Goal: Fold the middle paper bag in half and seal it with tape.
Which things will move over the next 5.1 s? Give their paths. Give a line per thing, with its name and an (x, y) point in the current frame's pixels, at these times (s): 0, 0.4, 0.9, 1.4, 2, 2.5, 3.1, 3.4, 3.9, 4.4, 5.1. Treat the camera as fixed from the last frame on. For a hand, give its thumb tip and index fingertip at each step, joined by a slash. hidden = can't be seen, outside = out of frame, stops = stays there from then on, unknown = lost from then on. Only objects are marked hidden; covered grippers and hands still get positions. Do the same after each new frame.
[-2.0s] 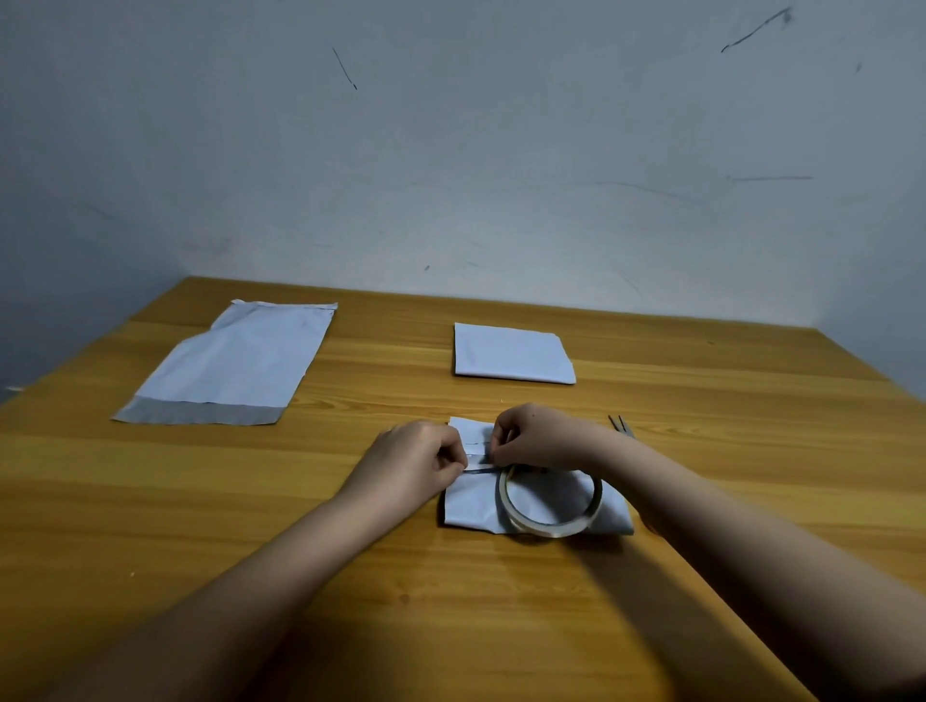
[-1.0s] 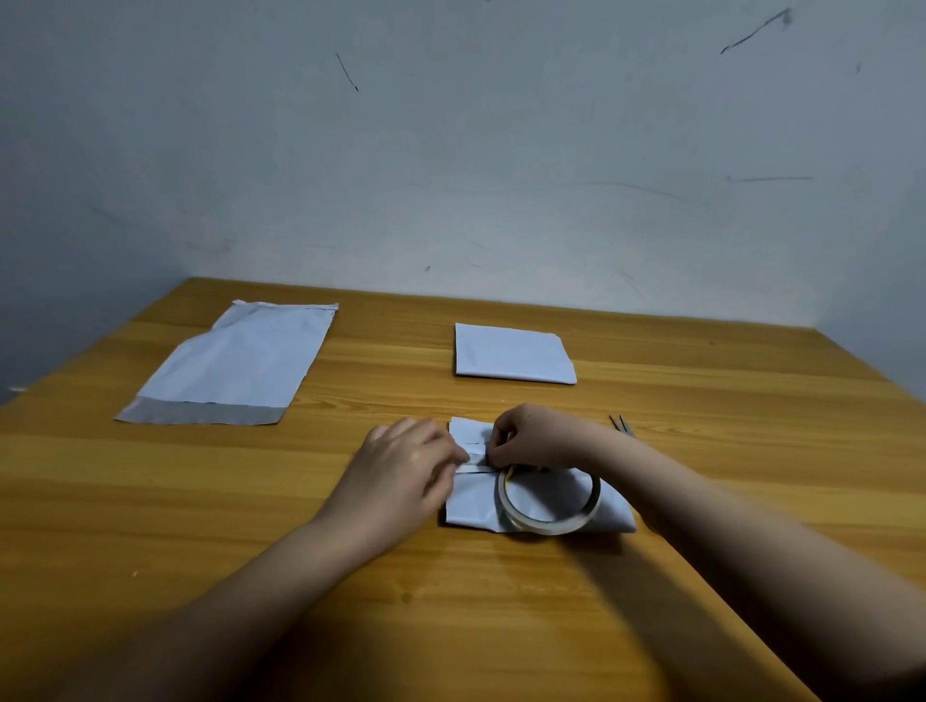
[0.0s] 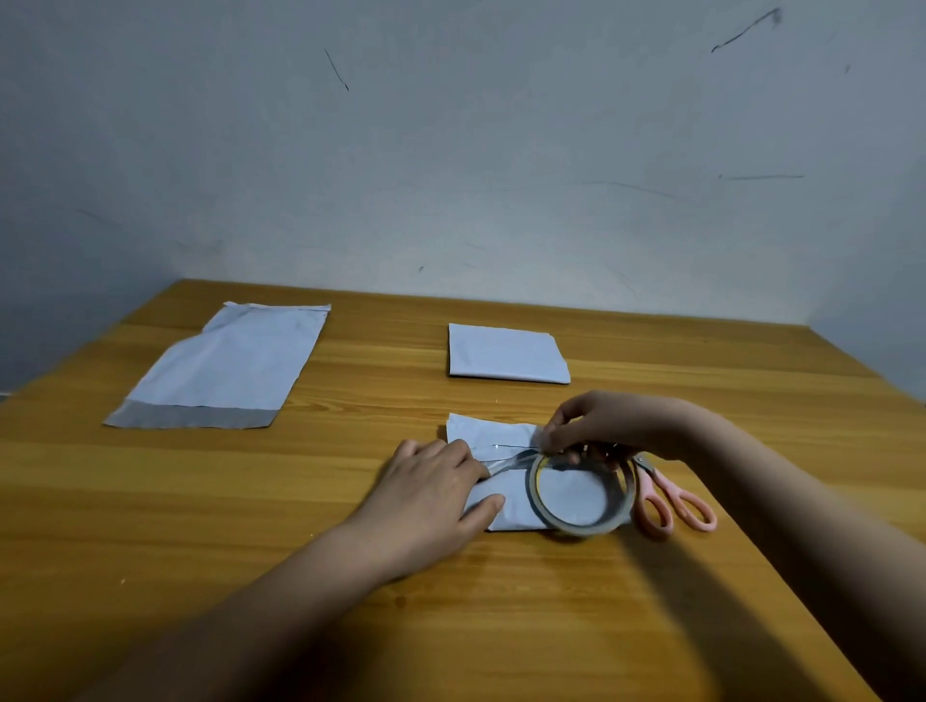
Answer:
roll of white tape: (582, 491) (599, 454) (626, 428) (629, 422) (634, 422) (638, 428) (646, 446) (642, 449) (640, 450) (643, 454) hidden
left hand: (505, 488)/(495, 461) (509, 494)/(500, 458) (510, 503)/(503, 458) (521, 503)/(515, 446) (539, 508)/(527, 437) (555, 508)/(539, 427) (554, 524)/(542, 450) (554, 530)/(543, 450) (555, 532)/(545, 450) (554, 527)/(521, 434) (561, 526)/(550, 445)
right hand: (535, 444)/(545, 448) (560, 409)/(563, 415) (576, 413)/(577, 415) (582, 408)/(583, 409) (585, 414)/(588, 413) (589, 418)/(591, 418) (599, 433)/(602, 436) (598, 440)/(599, 436) (597, 443)/(597, 438) stops

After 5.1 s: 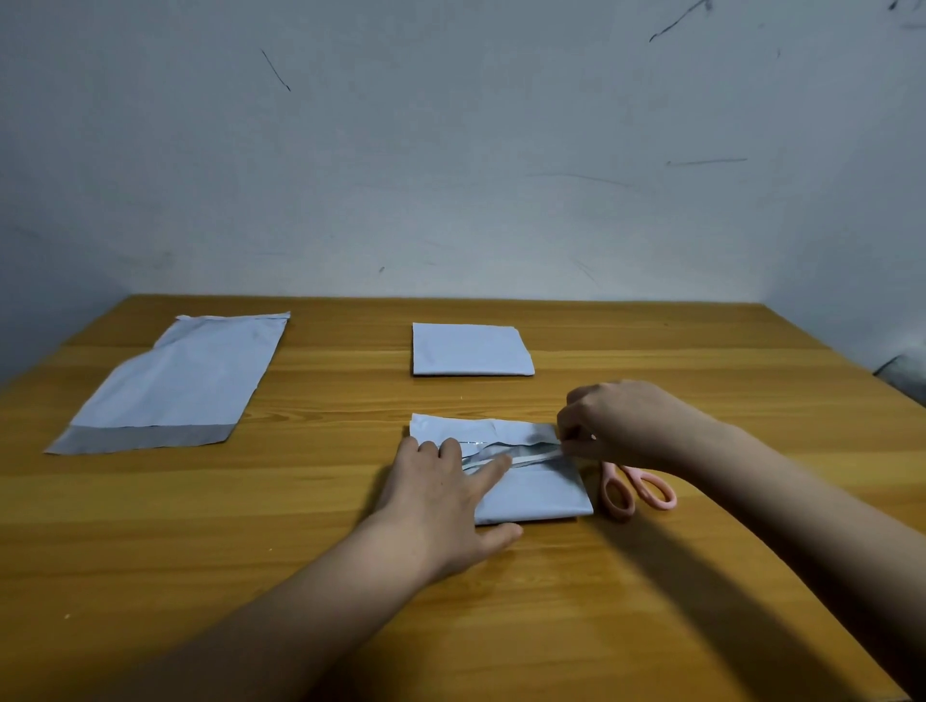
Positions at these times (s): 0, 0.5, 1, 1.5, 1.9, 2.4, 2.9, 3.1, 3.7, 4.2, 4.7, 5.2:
folded white paper bag: (498, 470) (496, 471) (495, 472) (494, 472) (495, 473) (488, 474) (451, 474) stops
roll of white tape: hidden hidden hidden (591, 437) (588, 438) (586, 435) (553, 431) (555, 430) (571, 422) stops
pink-handled scissors: (622, 472) (622, 472) (622, 472) (622, 472) (622, 472) (622, 472) (622, 472) (622, 472) (629, 465) (628, 478) (618, 518) (646, 577)
left hand: (524, 517)/(511, 438) (562, 508)/(512, 452) (576, 516)/(542, 443) (579, 517)/(559, 438) (578, 516)/(560, 441) (566, 520)/(545, 449) (537, 512)/(514, 447) (541, 511)/(521, 441) (628, 534)/(637, 482) (618, 539)/(616, 513) (644, 551)/(578, 507) (600, 574)/(573, 551)
right hand: (557, 434)/(557, 435) (550, 438)/(552, 438) (561, 439)/(544, 430) (570, 441)/(554, 437) (561, 439)/(544, 434) (561, 428)/(557, 427) (526, 427)/(525, 427) (527, 424)/(526, 426) (564, 402)/(545, 402) (570, 402)/(552, 396) (564, 404)/(545, 401) (564, 406)/(547, 403)

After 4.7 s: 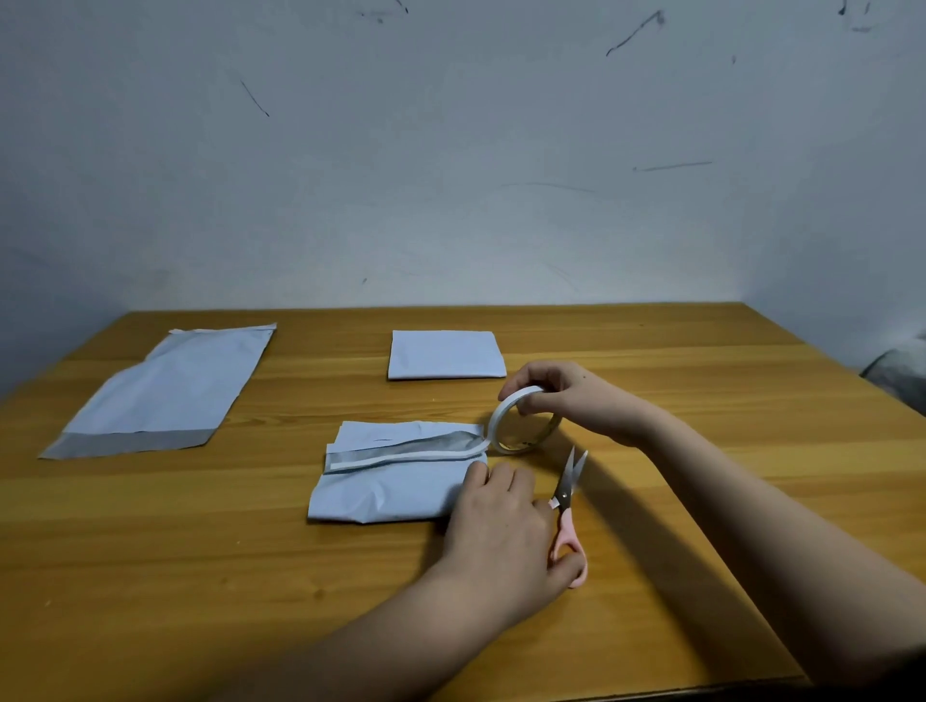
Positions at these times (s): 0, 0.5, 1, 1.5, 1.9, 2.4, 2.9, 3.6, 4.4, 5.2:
roll of white tape: (524, 420) (520, 421) (518, 423) (521, 433) (523, 433) (522, 432) (523, 432) (524, 432) (528, 430) (563, 411)
pink-handled scissors: (563, 507) (582, 559) (449, 465) (456, 499) (470, 505) (477, 496) (483, 494) stops
left hand: (586, 537)/(532, 498) (543, 559)/(521, 540) (433, 516)/(445, 535) (467, 485)/(474, 568) (484, 489)/(492, 558) (487, 471)/(510, 531) (504, 473)/(525, 522) (516, 481)/(518, 522) (514, 467)/(545, 546) (505, 466)/(537, 538)
right hand: (519, 400)/(501, 398) (520, 403)/(504, 400) (520, 406)/(504, 404) (501, 401)/(502, 409) (497, 402)/(501, 410) (496, 402)/(502, 412) (498, 404)/(504, 412) (499, 403)/(503, 412) (502, 397)/(508, 405) (552, 388)/(543, 388)

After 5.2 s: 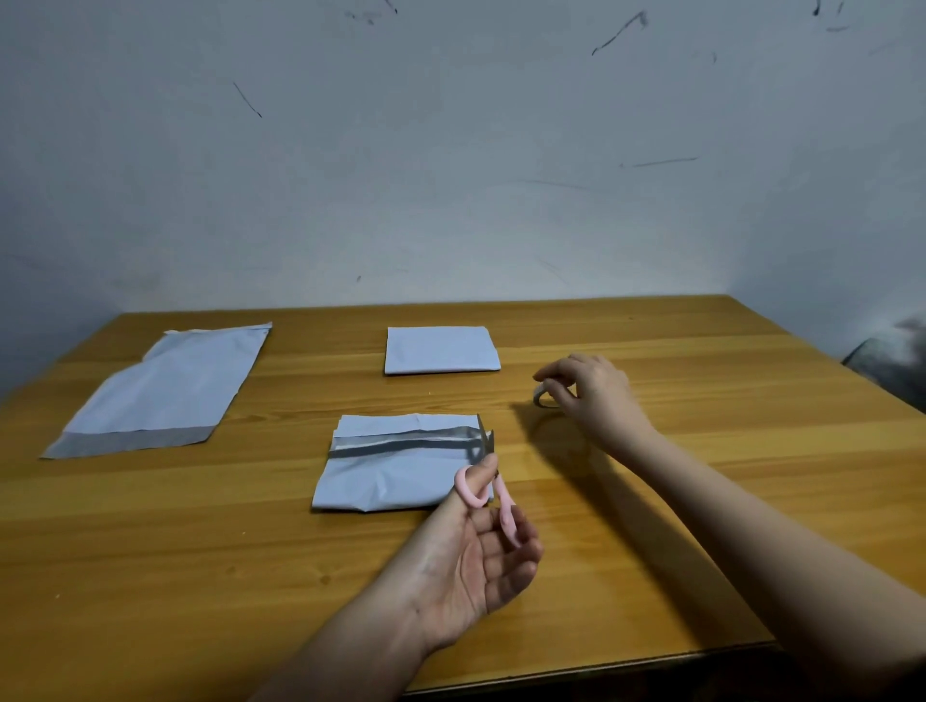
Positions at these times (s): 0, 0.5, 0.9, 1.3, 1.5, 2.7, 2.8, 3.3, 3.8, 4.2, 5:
roll of white tape: (557, 395) (571, 402) (557, 409) (576, 416) (576, 416) (576, 416) (576, 416) (576, 416) (576, 416) (578, 413) (580, 408)
pink-handled scissors: (489, 473) (486, 474) (482, 477) (483, 480) (479, 484) (472, 489) (469, 490) (473, 454) (579, 381) (670, 393) (653, 410)
left hand: (503, 450)/(535, 516) (501, 453)/(535, 521) (499, 458)/(529, 518) (499, 458)/(528, 521) (496, 461)/(526, 528) (492, 471)/(515, 540) (489, 471)/(514, 543) (501, 449)/(513, 498) (592, 384)/(595, 414) (620, 407)/(626, 418) (596, 415)/(593, 411)
right hand: (545, 377)/(537, 378) (564, 397)/(565, 390) (545, 410)/(551, 400) (496, 413)/(500, 427) (478, 428)/(489, 447) (469, 432)/(489, 435) (474, 423)/(486, 422) (500, 363)/(484, 387) (550, 348)/(533, 362) (639, 372)/(637, 398) (639, 401)/(651, 400)

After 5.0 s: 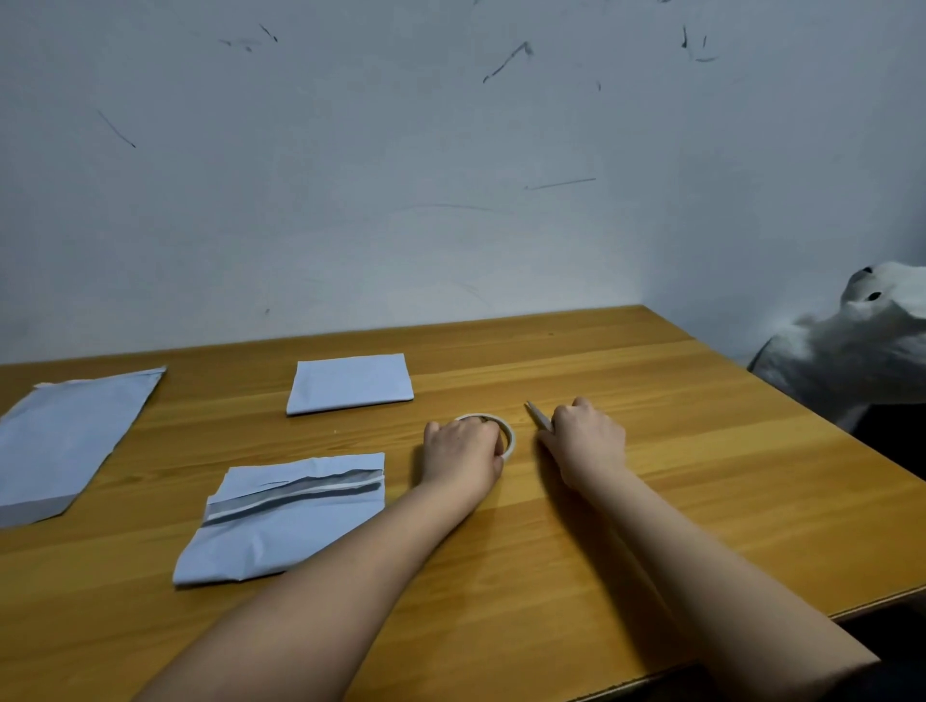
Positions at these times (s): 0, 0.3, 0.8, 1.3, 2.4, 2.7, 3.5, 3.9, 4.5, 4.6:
folded white paper bag: (288, 515) (288, 515) (288, 515) (282, 523) (270, 531) (272, 530) stops
pink-handled scissors: (554, 433) (550, 433) (546, 442) (541, 453) stops
left hand: (501, 442)/(500, 438) (506, 446)/(505, 435) (378, 435)/(379, 438) (211, 492)/(207, 496) (211, 497)/(203, 508) (211, 494)/(198, 513) (218, 495)/(221, 502) (211, 497)/(223, 509) (214, 495)/(216, 502) (214, 495)/(216, 503)
right hand: (547, 422)/(561, 420) (536, 421)/(557, 412) (451, 408)/(459, 400) (242, 499)/(240, 472) (202, 492)/(219, 487) (198, 487)/(222, 486) (225, 483)/(222, 492) (219, 482)/(233, 482) (228, 487)/(229, 498) (224, 489)/(228, 499)

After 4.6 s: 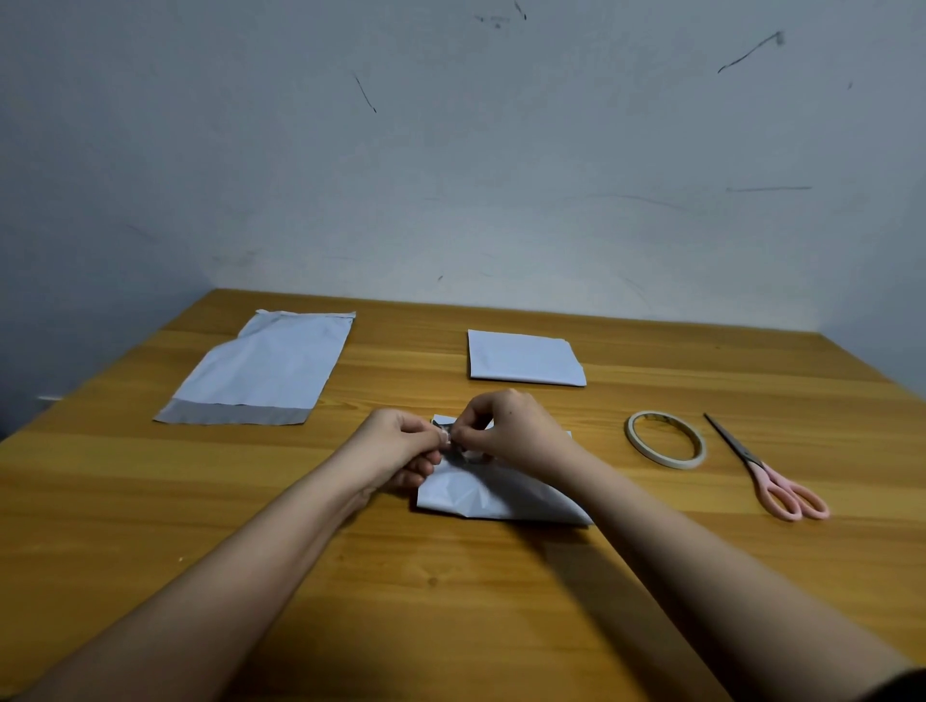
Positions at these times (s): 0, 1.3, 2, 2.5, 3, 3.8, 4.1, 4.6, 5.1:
right hand: (455, 433)/(458, 443) (452, 432)/(455, 434) (450, 442)/(470, 435) (458, 426)/(457, 431) (446, 429)/(456, 429) (458, 418)/(457, 429) (448, 420)/(452, 423) (439, 429)/(444, 424) (447, 432)/(449, 437)

